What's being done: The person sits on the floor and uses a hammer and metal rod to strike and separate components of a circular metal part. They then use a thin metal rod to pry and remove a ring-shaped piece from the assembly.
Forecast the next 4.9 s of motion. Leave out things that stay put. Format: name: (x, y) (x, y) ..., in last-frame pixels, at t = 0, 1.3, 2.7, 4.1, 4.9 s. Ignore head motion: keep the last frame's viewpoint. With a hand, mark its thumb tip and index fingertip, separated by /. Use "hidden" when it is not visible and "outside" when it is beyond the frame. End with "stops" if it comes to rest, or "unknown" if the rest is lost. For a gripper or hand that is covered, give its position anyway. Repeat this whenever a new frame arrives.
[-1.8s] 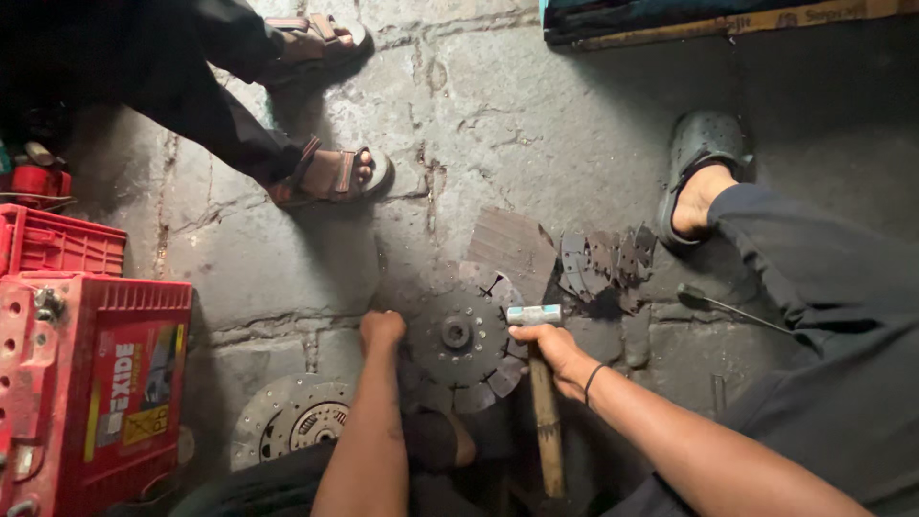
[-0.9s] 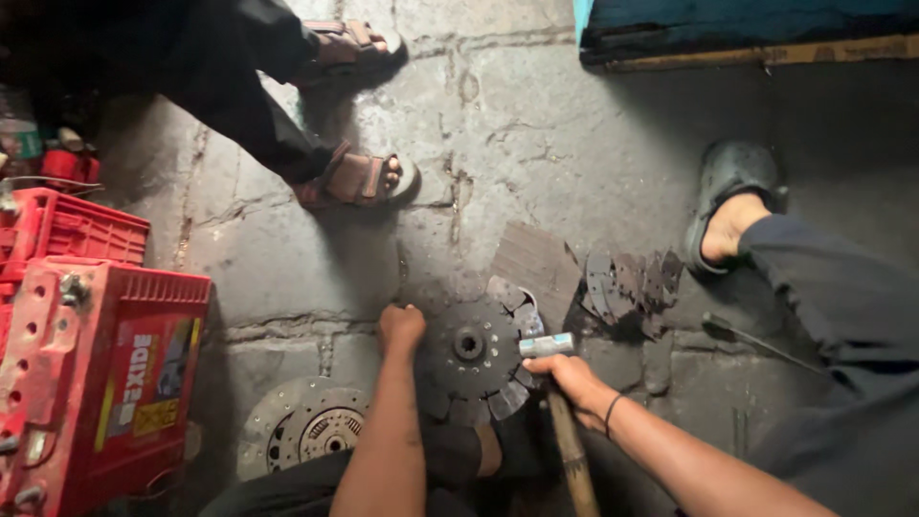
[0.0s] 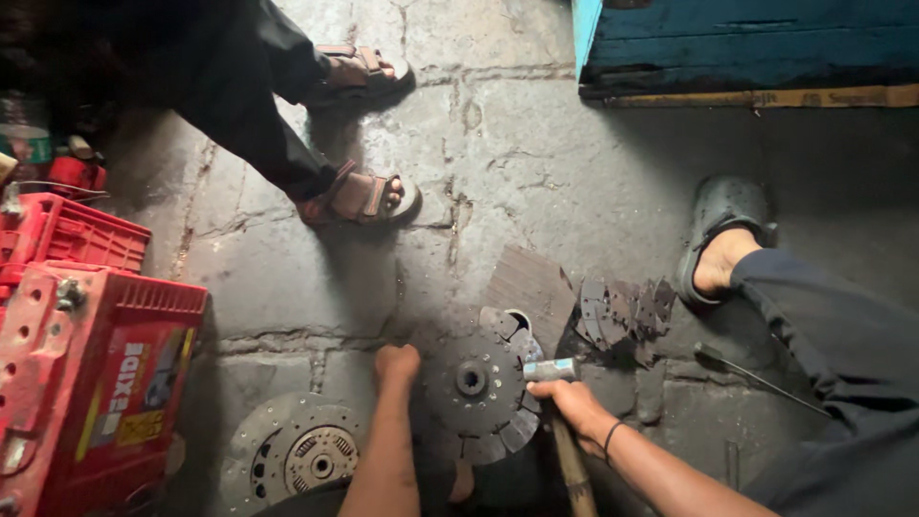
wooden-handled hammer: (564, 442) (565, 449) (577, 394) (578, 424) (567, 405)
short metal punch rod: hidden (476, 313) (502, 330) (494, 319) (488, 310)
left hand: (405, 345)/(396, 354) (490, 308)/(486, 303) (507, 333)/(506, 320) (504, 319)/(498, 313) (503, 310)/(495, 303)
right hand: (531, 387)/(536, 402) (527, 381)/(531, 394) (546, 338)/(560, 331) (540, 371)/(572, 362) (536, 368)/(563, 359)

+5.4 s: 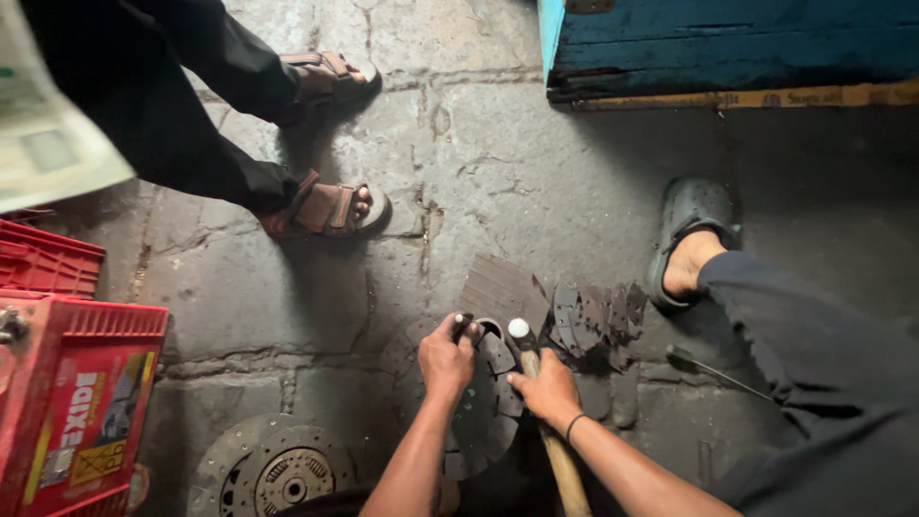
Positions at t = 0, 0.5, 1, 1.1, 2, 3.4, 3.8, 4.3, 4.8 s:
wooden-handled hammer: (546, 419) (538, 386) (522, 378) (521, 385) (551, 404) (543, 385) (524, 388) (525, 391) (554, 374)
left hand: (472, 325)/(465, 316) (478, 342)/(471, 320) (478, 349)/(472, 324) (481, 352)/(474, 329) (474, 328)/(465, 322) (475, 342)/(472, 325) (474, 342)/(474, 327) (471, 343)/(469, 336) (475, 320)/(468, 332)
right hand: (510, 378)/(540, 366) (497, 355)/(512, 333) (489, 354)/(503, 318) (493, 361)/(503, 327) (517, 350)/(521, 341) (500, 354)/(514, 315) (493, 370)/(500, 331) (494, 371)/(502, 335) (527, 341)/(532, 304)

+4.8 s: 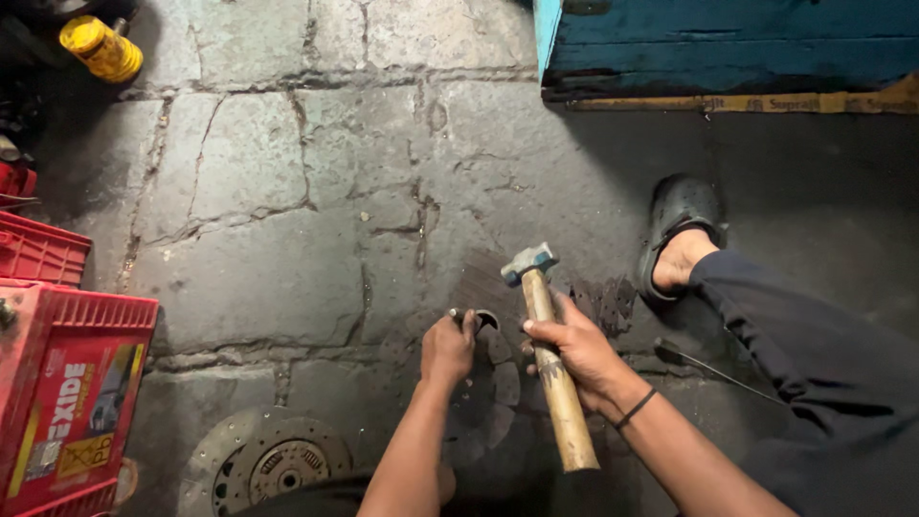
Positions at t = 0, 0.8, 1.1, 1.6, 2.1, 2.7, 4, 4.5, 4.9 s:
wooden-handled hammer: (553, 359) (544, 372) (546, 374) (537, 378) (531, 379) (585, 326) (536, 404) (530, 410) (534, 417)
short metal punch rod: (455, 317) (455, 317) (460, 317) hidden hidden (482, 325) (411, 312) (361, 332) (360, 319)
dark segmented clutch disc: (454, 391) (454, 391) (454, 391) (454, 391) (454, 391) (454, 391) (437, 387) (435, 381) (446, 375)
left hand: (471, 309)/(463, 321) (468, 309)/(468, 319) (473, 310)/(463, 321) (470, 323)/(465, 318) (476, 324)/(468, 322) (484, 321)/(471, 327) (420, 299)/(420, 322) (358, 323)/(360, 350) (373, 307)/(371, 330)
right hand: (528, 326)/(531, 291) (511, 344)/(514, 304) (509, 349)/(518, 296) (505, 366)/(517, 323) (497, 359)/(510, 319) (537, 341)/(555, 302) (506, 380)/(539, 370) (504, 380)/(528, 375) (511, 379)/(527, 382)

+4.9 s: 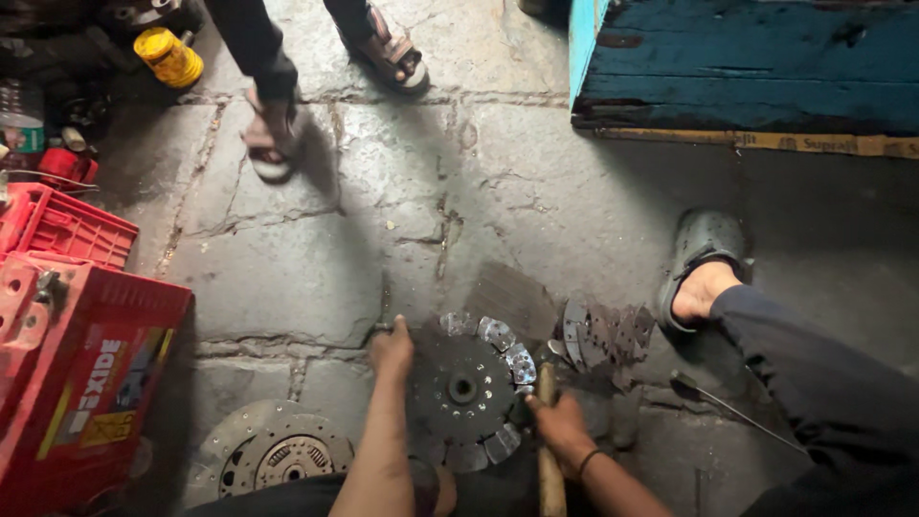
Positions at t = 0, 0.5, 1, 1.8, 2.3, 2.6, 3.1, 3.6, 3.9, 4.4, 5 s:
wooden-handled hammer: (549, 438) (550, 443) (557, 400) (663, 443) (635, 344) (603, 317) (620, 331) (596, 366) (593, 416) (598, 461) (581, 456)
short metal punch rod: (383, 327) (348, 353) (385, 352) hidden hidden hidden outside hidden hidden hidden (360, 259)
dark segmented clutch disc: (462, 389) (464, 391) (464, 392) (512, 374) (309, 259) (207, 370) outside outside outside hidden hidden
tan clutch disc with spring hub: (294, 472) (294, 472) (294, 472) (294, 472) (294, 472) (294, 472) (294, 472) (288, 476) (303, 454) (246, 363) (450, 277)
left hand: (397, 316)/(393, 339) (360, 348)/(359, 354) (416, 343)/(395, 353) (516, 348)/(498, 329) (285, 258)/(277, 248) (120, 383)/(116, 373) outside outside (291, 490)/outside (209, 375)/(218, 410) (410, 258)/(406, 265)
right hand: (527, 398)/(543, 403) (531, 396)/(541, 404) (530, 364)/(556, 352) (622, 324)/(615, 336) (597, 312)/(601, 332) (592, 312)/(597, 327) (616, 321)/(621, 331) (606, 351)/(625, 355) (582, 385)/(593, 398) (567, 461)/(590, 450) (569, 444)/(558, 423)

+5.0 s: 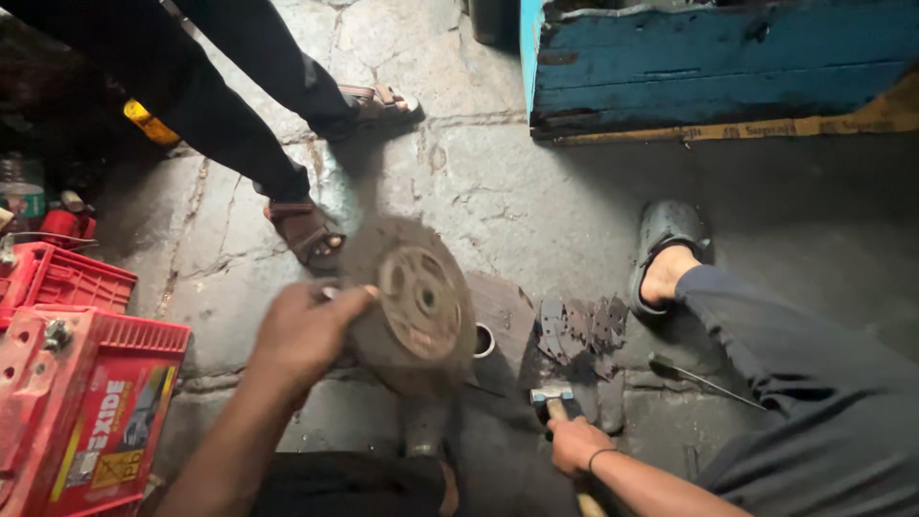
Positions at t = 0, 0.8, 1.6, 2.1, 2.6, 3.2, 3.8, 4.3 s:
wooden-handled hammer: (572, 462) hidden (557, 485) stops
short metal punch rod: (330, 293) (346, 309) (413, 333) (411, 329) (450, 379) (485, 423) hidden hidden
tan clutch disc with spring hub: (416, 302) (380, 334) (457, 328) (446, 344) (467, 342) (494, 358) stops
short steel pipe sleeve: (480, 342) (489, 346) (586, 287) (575, 289) stops
long dark-handled screwdriver: (704, 382) (704, 382) (704, 382) (704, 382) (704, 382) (706, 395) (595, 314) (483, 353)
left hand: (373, 288)/(375, 294) (369, 308)/(346, 305) (438, 327)/(416, 327) (435, 331)/(409, 332) (466, 387)/(467, 397) (499, 425)/(482, 433) (509, 444)/(499, 440) (490, 426)/(480, 419)
right hand: (565, 454)/(554, 434) (498, 374)/(491, 348) (577, 296)/(590, 294) (546, 331)/(559, 313) (574, 368)/(582, 366) (643, 403)/(650, 392) (598, 324)/(607, 311) (529, 357)/(525, 339)

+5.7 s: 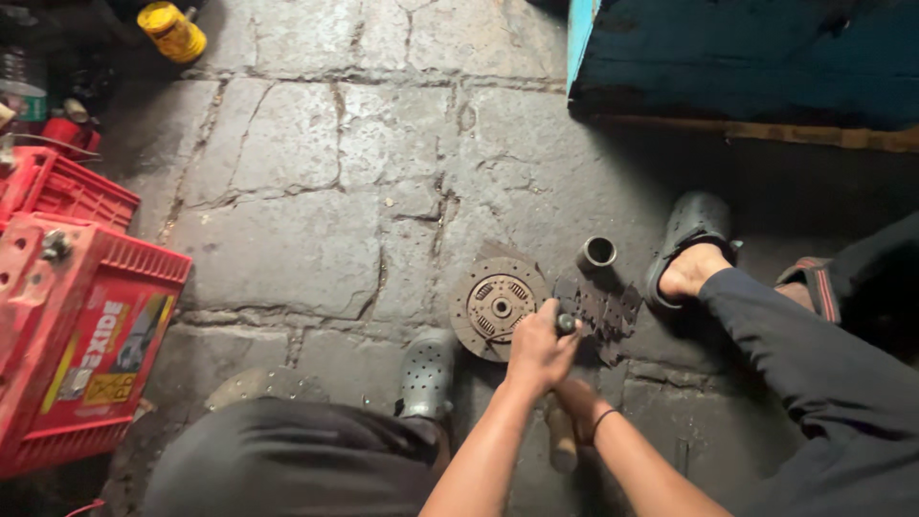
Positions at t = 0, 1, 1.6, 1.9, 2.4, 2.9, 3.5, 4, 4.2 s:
wooden-handled hammer: (559, 409) (565, 413) (604, 373) (607, 371) (570, 357) (593, 355) (614, 377) (620, 378) (588, 380)
long dark-handled screwdriver: (563, 326) (582, 354) (541, 304) (529, 281) (525, 286) (530, 289) (537, 305) (538, 304) (525, 295)
left hand: (581, 323)/(560, 320) (594, 362)/(579, 349) (576, 299)/(560, 307) (567, 269)/(543, 288) (552, 272)/(544, 286) (554, 279)/(546, 295) (564, 296)/(553, 310) (565, 299)/(554, 310) (565, 316)/(563, 316)
right hand: (542, 377)/(539, 388) (556, 363)/(540, 369) (602, 334)/(602, 345) (608, 334)/(611, 327) (573, 348)/(576, 338) (607, 349)/(609, 344) (612, 368)/(610, 347) (619, 371)/(619, 349) (582, 365)/(589, 366)

